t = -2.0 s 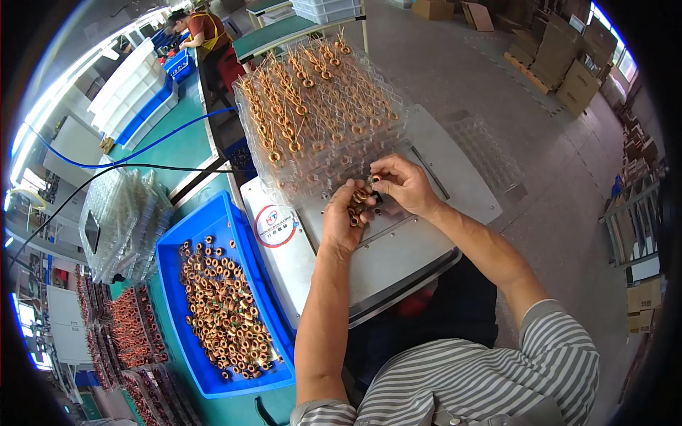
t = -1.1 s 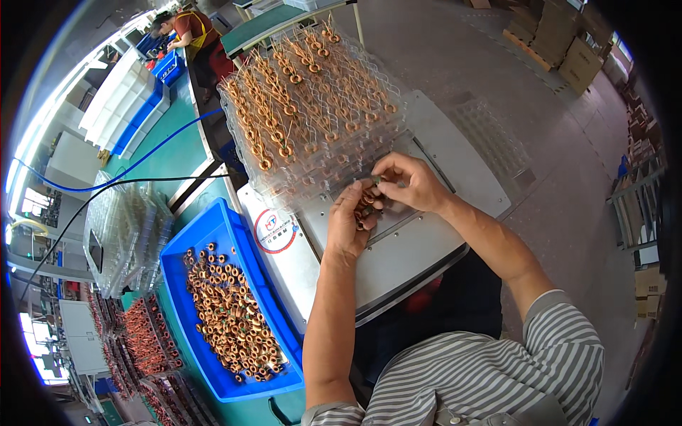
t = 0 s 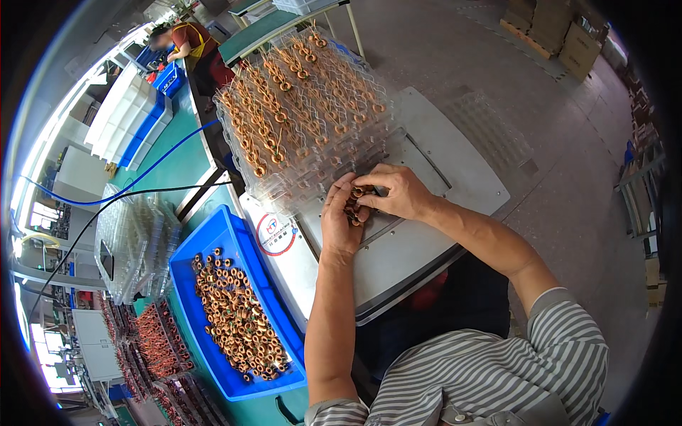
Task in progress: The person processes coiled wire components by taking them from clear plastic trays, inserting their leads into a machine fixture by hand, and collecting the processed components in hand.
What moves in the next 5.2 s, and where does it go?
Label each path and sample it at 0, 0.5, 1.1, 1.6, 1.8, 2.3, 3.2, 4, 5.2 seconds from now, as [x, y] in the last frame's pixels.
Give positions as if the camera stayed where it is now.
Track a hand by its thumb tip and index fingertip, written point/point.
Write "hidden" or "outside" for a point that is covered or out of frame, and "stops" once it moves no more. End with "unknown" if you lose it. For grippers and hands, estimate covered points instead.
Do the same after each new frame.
bunch of copper wire coils: [354, 207] [361, 208] [365, 210] [365, 209] [366, 207] [352, 201] [352, 202] [353, 203] [367, 215]
copper toroid coil with green tape: [359, 193] [366, 185] [371, 192] [371, 192] [368, 189] [366, 184] [365, 186] [366, 188] [373, 190]
left hand: [343, 184]/[353, 175] [351, 181]/[363, 186] [357, 185]/[368, 190] [359, 183]/[369, 193] [355, 181]/[366, 192] [369, 189]/[367, 184] [367, 192]/[364, 186] [367, 191]/[363, 189] [368, 194]/[371, 193]
right hand: [363, 201]/[358, 182] [367, 191]/[366, 178] [368, 200]/[370, 187] [370, 200]/[370, 187] [366, 197]/[365, 182] [373, 185]/[365, 174] [372, 186]/[366, 178] [372, 188]/[364, 182] [375, 198]/[368, 186]

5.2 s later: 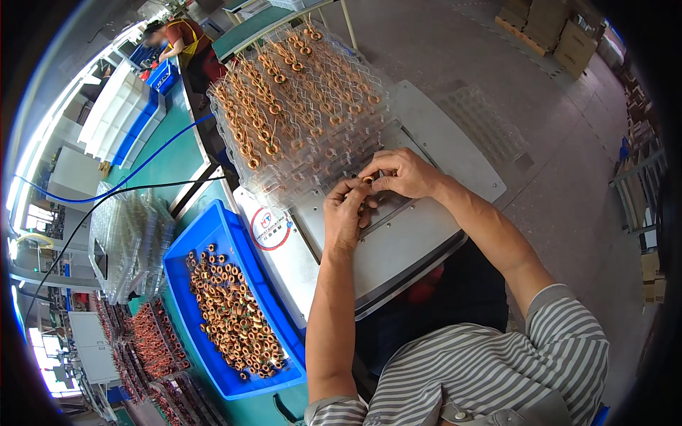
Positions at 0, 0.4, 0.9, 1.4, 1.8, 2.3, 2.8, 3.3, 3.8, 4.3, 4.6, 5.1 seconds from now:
bunch of copper wire coils: [362, 207] [366, 206] [366, 206] [372, 208] [373, 209] [354, 204] [335, 202] [237, 264] [198, 296] hidden hidden hidden
copper toroid coil with green tape: [369, 181] [370, 179] [377, 182] [384, 185] [385, 184] [358, 178] [333, 182] hidden hidden hidden hidden hidden
copper toroid coil with wire leads: [264, 135] [264, 135] [264, 135] [264, 135] [264, 135] [264, 135] [264, 135] [268, 136] [328, 194] [361, 183] [369, 186] [368, 192]
left hand: [364, 185]/[366, 184] [367, 185]/[370, 182] [372, 188]/[374, 183] [382, 193]/[385, 193] [381, 192]/[385, 193] [352, 182]/[359, 178] [324, 184]/[338, 184] [214, 251]/[216, 246] [195, 312]/[187, 278] [345, 187]/[315, 181] [354, 191]/[339, 179] [351, 193]/[340, 184]
right hand: [371, 189]/[364, 176] [373, 187]/[368, 175] [382, 188]/[373, 180] [390, 189]/[383, 186] [391, 188]/[384, 185] [370, 180]/[360, 169] [276, 161]/[284, 146] [239, 149]/[252, 139] [311, 206]/[315, 201] [364, 190]/[360, 179] [376, 190]/[374, 180] [371, 194]/[369, 186]

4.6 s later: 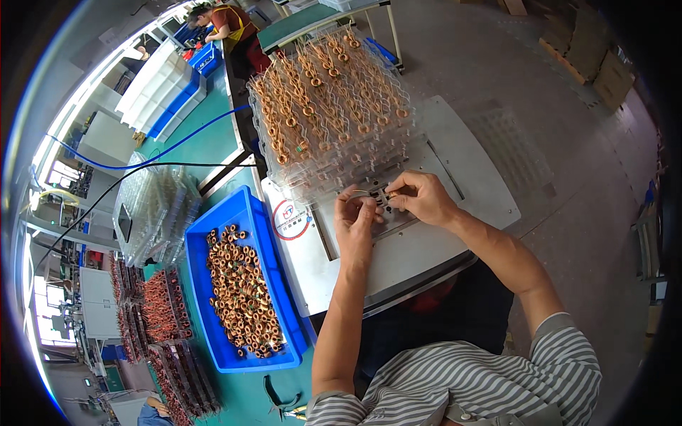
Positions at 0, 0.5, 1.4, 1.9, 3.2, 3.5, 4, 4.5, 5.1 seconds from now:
copper toroid coil with wire leads: [387, 196] [385, 201] [387, 181] [379, 192] [373, 196] [373, 196] [353, 205] [346, 203] [357, 209]
green-taped copper coil with wire leads: [303, 147] [303, 147] [303, 147] [303, 147] [303, 147] [303, 147] [303, 147] [301, 145] [374, 184]
left hand: [369, 199]/[358, 187] [366, 202]/[358, 191] [327, 193]/[330, 189] [324, 194]/[327, 192] [324, 196]/[327, 192] [324, 197]/[327, 193] [314, 191]/[346, 196] [294, 194]/[328, 189] [320, 197]/[352, 190]
right hand: [390, 201]/[390, 192] [385, 205]/[385, 197] [379, 189]/[374, 181] [371, 202]/[365, 199] [371, 204]/[364, 204] [369, 207]/[362, 206] [318, 196]/[306, 184] [275, 158]/[275, 155] [358, 201]/[356, 185]

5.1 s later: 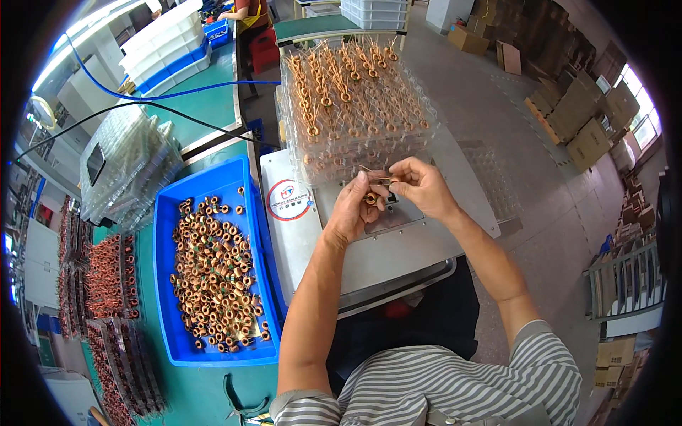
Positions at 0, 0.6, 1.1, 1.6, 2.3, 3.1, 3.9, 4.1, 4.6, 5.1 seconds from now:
green-taped copper coil with wire leads: [390, 180] [387, 192] [399, 186] [403, 188] [401, 180] [397, 179] [384, 192] [382, 195] [379, 196] [364, 189]
left hand: [361, 171]/[384, 175] [385, 187]/[383, 184] [375, 176]/[382, 179] [384, 184]/[385, 187] [364, 176]/[368, 180] stops
right hand: [392, 184]/[391, 171] [388, 191]/[388, 187] [399, 189]/[398, 182] [404, 189]/[402, 183] [400, 183]/[396, 177] [398, 181]/[393, 177] [388, 193]/[386, 191] [387, 193]/[385, 192] [390, 195]/[385, 194] [376, 176]/[372, 164]

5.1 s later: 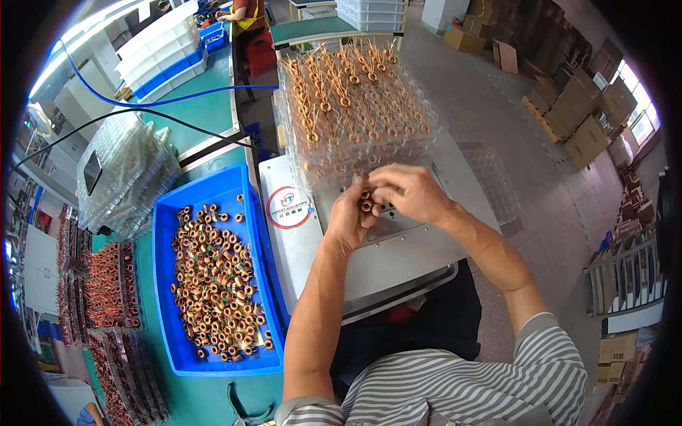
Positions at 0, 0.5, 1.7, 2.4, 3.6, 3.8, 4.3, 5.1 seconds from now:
green-taped copper coil with wire leads: [367, 195] [365, 188] [357, 184] [357, 185] hidden hidden hidden hidden
copper toroid coil with wire leads: [344, 102] [346, 96] [401, 187] [382, 198] [382, 199] [387, 194] [382, 187] hidden
left hand: [357, 176]/[377, 183] [353, 177]/[375, 172] [354, 182]/[363, 167] [355, 185]/[363, 168] [360, 180]/[369, 170] [360, 178]/[370, 174] [372, 182]/[383, 184] [360, 180]/[370, 173]
right hand: [380, 183]/[376, 170] [341, 93]/[347, 93] [402, 190]/[398, 185] [388, 201]/[383, 199] [391, 200]/[387, 199] [393, 194]/[390, 188] [385, 186]/[383, 175] [373, 64]/[378, 65]

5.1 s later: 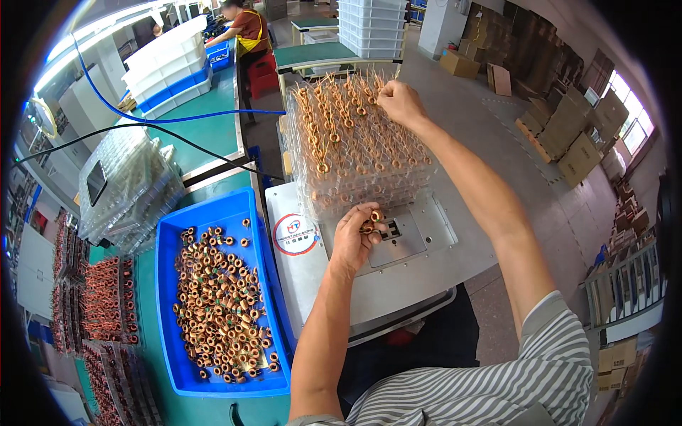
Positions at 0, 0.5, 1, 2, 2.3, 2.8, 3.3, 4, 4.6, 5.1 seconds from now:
copper toroid coil with wire leads: [380, 99] [416, 207] [401, 215] [387, 227] [390, 227] [388, 221] hidden hidden hidden hidden
copper toroid coil with wire leads: [396, 93] [396, 93] [396, 93] [396, 93] [396, 93] [396, 93] [396, 93] [391, 92] [412, 87] [417, 207]
left hand: [366, 211]/[375, 205] [364, 208]/[371, 199] [374, 213]/[375, 202] [382, 220]/[379, 209] [380, 220]/[378, 210] [377, 214]/[386, 218] [367, 206]/[376, 213] [390, 225]/[386, 216] [394, 222]/[390, 216] [376, 212]/[374, 203]
right hand: [379, 99]/[383, 99] [415, 210]/[412, 202] [403, 219]/[401, 212] [392, 230]/[387, 225] [394, 227]/[392, 220] [392, 224]/[391, 216] [408, 101]/[411, 95] [389, 87]/[396, 86] [410, 79]/[413, 80] [416, 210]/[415, 202]

